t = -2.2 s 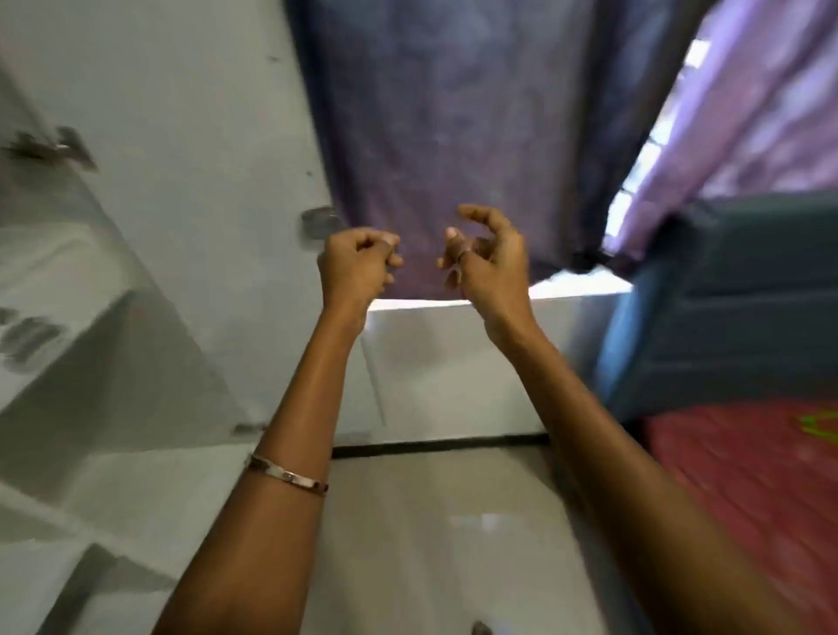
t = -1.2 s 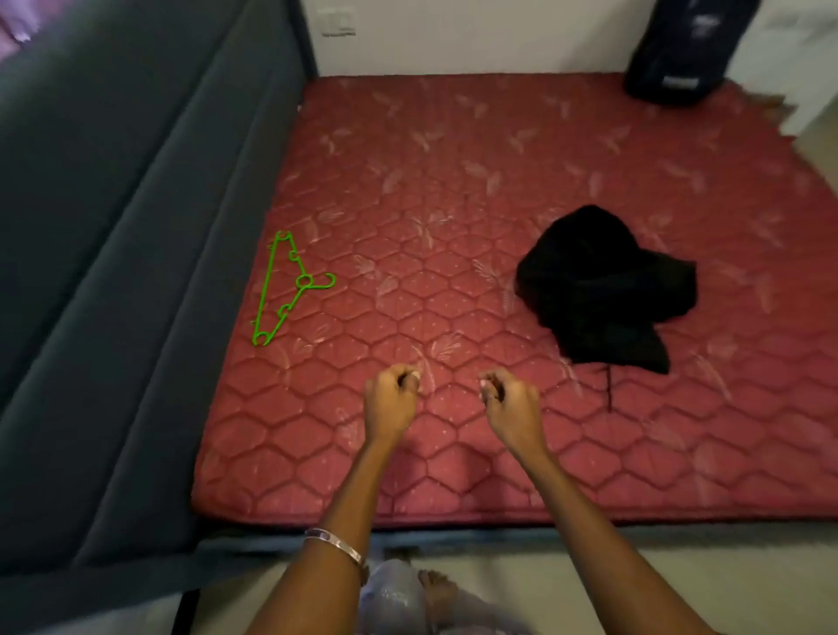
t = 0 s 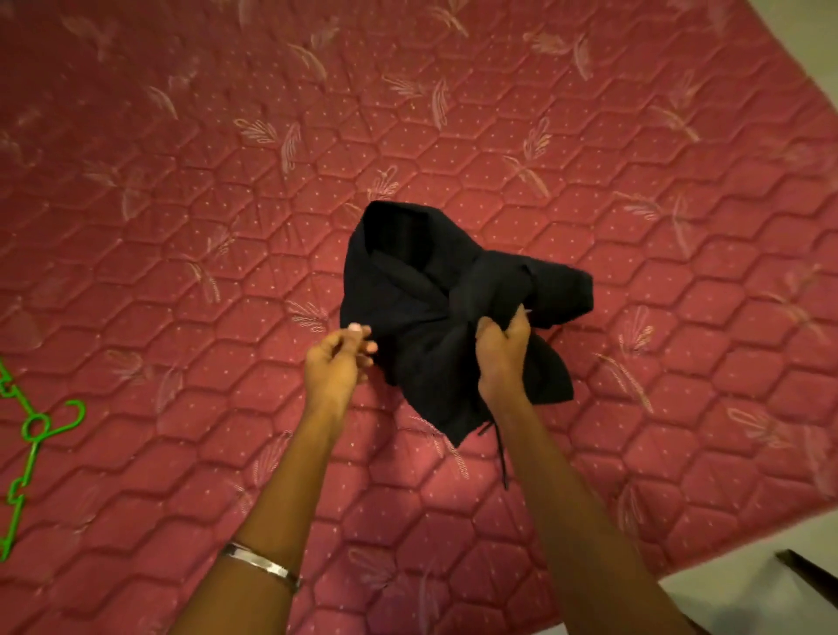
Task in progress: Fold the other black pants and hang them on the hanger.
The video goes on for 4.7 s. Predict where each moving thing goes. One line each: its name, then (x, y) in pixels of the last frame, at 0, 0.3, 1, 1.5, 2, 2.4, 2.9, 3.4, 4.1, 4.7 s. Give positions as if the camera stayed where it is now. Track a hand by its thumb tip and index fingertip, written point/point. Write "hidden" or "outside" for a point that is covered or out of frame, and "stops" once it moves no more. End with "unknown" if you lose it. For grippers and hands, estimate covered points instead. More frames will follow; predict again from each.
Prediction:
black pants: (452, 314) (419, 370) outside outside hidden hidden hidden hidden hidden hidden
left hand: (354, 330)/(370, 335) (378, 338)/(362, 338) outside unknown
right hand: (477, 324)/(488, 293) (343, 498)/(316, 485) (23, 600)/(56, 569) unknown

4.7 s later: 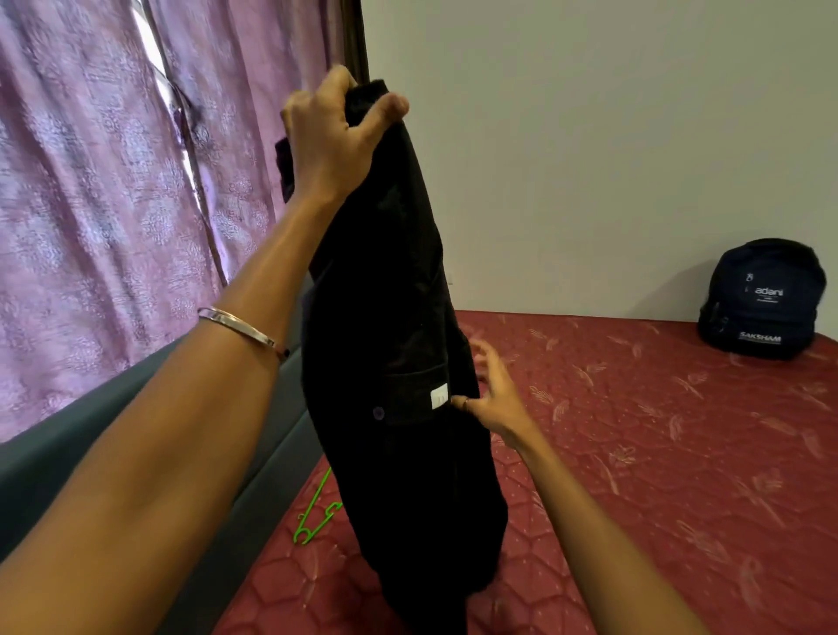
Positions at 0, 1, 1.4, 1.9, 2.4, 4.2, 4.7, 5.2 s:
black pants: (393, 380) (353, 370) (485, 492) (437, 630) outside hidden outside outside
left hand: (406, 81)/(358, 115) (343, 87)/(285, 108) (356, 386)/(334, 379) (295, 540)/(280, 526) (303, 615)/(304, 582) unknown
right hand: (450, 398)/(463, 349) (448, 410)/(449, 422) (592, 455)/(589, 440) (513, 561)/(510, 567) (391, 631)/(393, 601) unknown

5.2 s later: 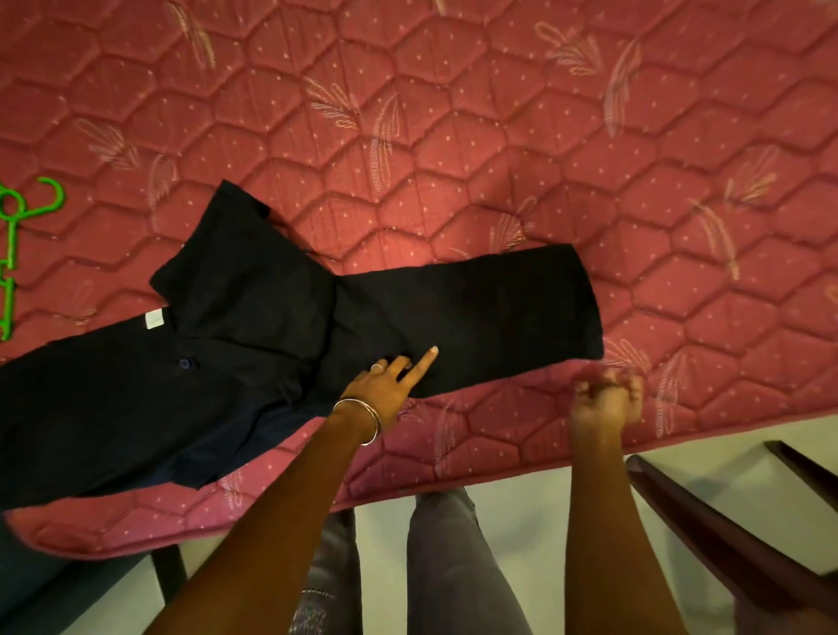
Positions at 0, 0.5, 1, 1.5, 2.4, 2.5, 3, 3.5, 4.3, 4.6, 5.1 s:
left hand: (393, 394)/(432, 347) (391, 378)/(372, 312) (368, 375)/(360, 314) (207, 286)/(194, 344) (454, 384)/(452, 361) (425, 390)/(412, 350) (311, 399)/(274, 415) (262, 403)/(262, 397) (325, 388)/(296, 357) (348, 383)/(298, 349) (370, 364)/(302, 327)
right hand: (601, 378)/(623, 369) (476, 333)/(470, 292) (418, 379)/(393, 354) (439, 306)/(460, 287) (533, 323)/(540, 325) (538, 324)/(558, 314) (568, 307)/(550, 301) (430, 349)/(441, 343) (367, 380)/(351, 343) (415, 303)/(439, 264) (502, 293)/(535, 265)

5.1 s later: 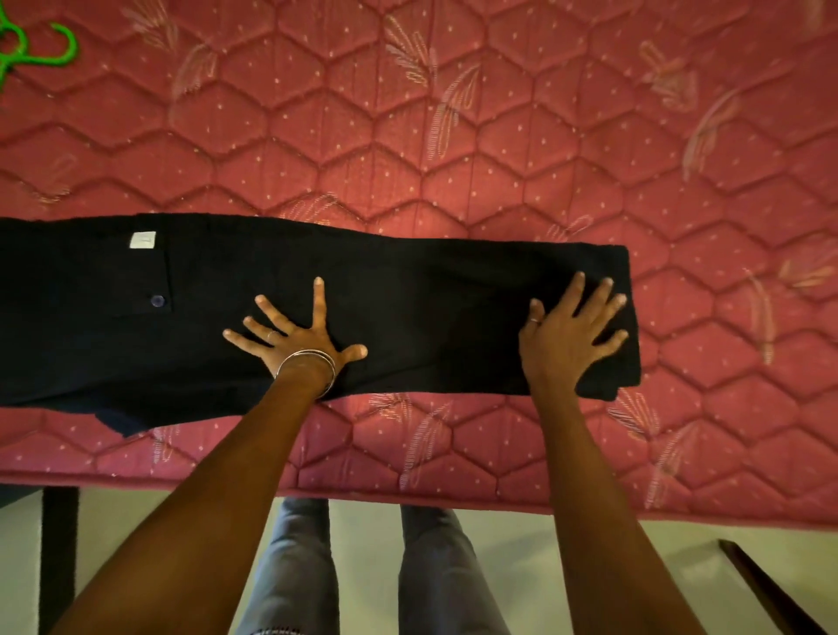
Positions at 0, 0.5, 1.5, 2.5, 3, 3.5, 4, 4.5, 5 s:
black pants: (281, 314) (288, 313) (292, 315) (105, 319) (91, 329) (70, 320) (87, 324) (116, 313) (119, 323)
left hand: (369, 340)/(306, 276) (368, 387)/(398, 283) (271, 398)/(263, 346) outside outside (238, 244)/(238, 214) (240, 219)/(227, 220) (71, 307)/(27, 300) outside
right hand: (535, 305)/(578, 286) (622, 280)/(632, 277) (460, 357)/(475, 365) (55, 401)/(76, 346) (245, 333)/(275, 315) (243, 418)/(268, 370) (268, 417)/(268, 423) (184, 300)/(209, 273) (177, 309)/(218, 282)

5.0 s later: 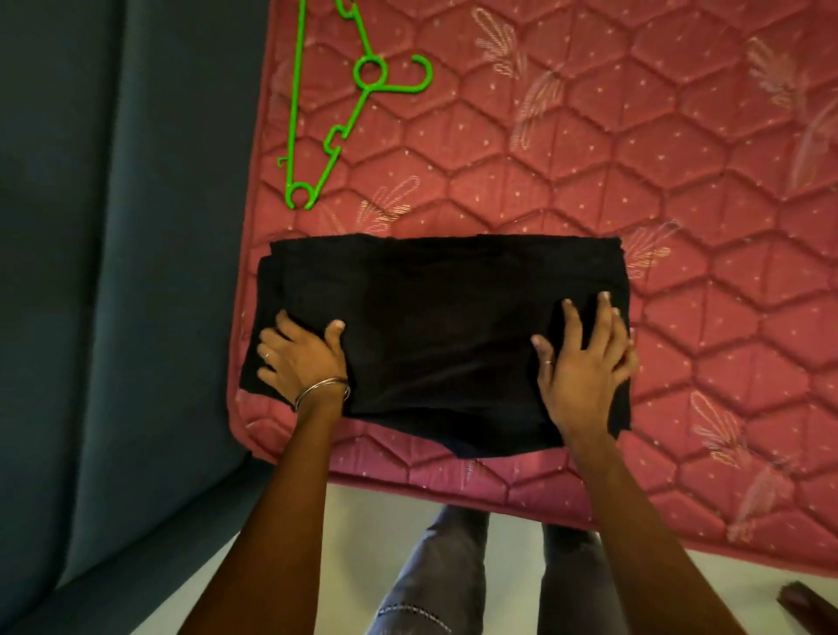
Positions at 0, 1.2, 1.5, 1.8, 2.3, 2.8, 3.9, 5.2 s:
black pants: (443, 340) (431, 342) (431, 342) (433, 338) (490, 337) (707, 372) (658, 346) (658, 346)
green plastic hanger: (334, 79) (334, 79) (334, 79) (334, 79) (334, 79) (334, 79) (342, 75) (820, 316)
left hand: (336, 323)/(281, 324) (399, 333)/(382, 284) (402, 332)/(380, 286) (325, 302)/(246, 277) (370, 302)/(349, 302) (644, 325)/(596, 278) (312, 184)/(311, 187) (826, 316)/outside
right hand: (540, 334)/(569, 308) (437, 336)/(448, 287) (491, 330)/(511, 280) (566, 312)/(609, 312) (643, 314)/(655, 315) outside (477, 184)/(473, 168) outside

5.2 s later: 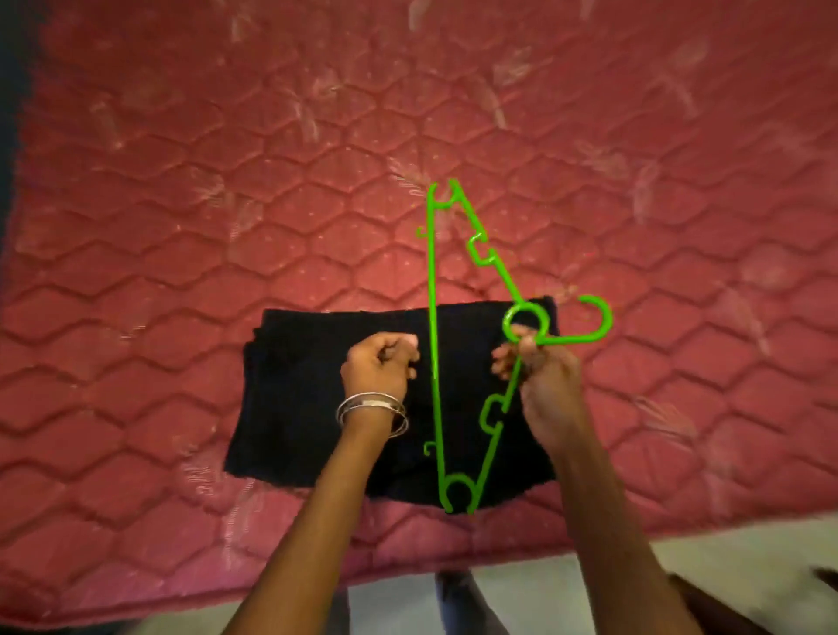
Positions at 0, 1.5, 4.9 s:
black pants: (399, 399) (366, 392) hidden
green plastic hanger: (478, 338) (365, 420) hidden
left hand: (412, 341)/(418, 347) (340, 375)/(341, 376) unknown
right hand: (524, 340)/(510, 335) (386, 425)/(372, 385) unknown

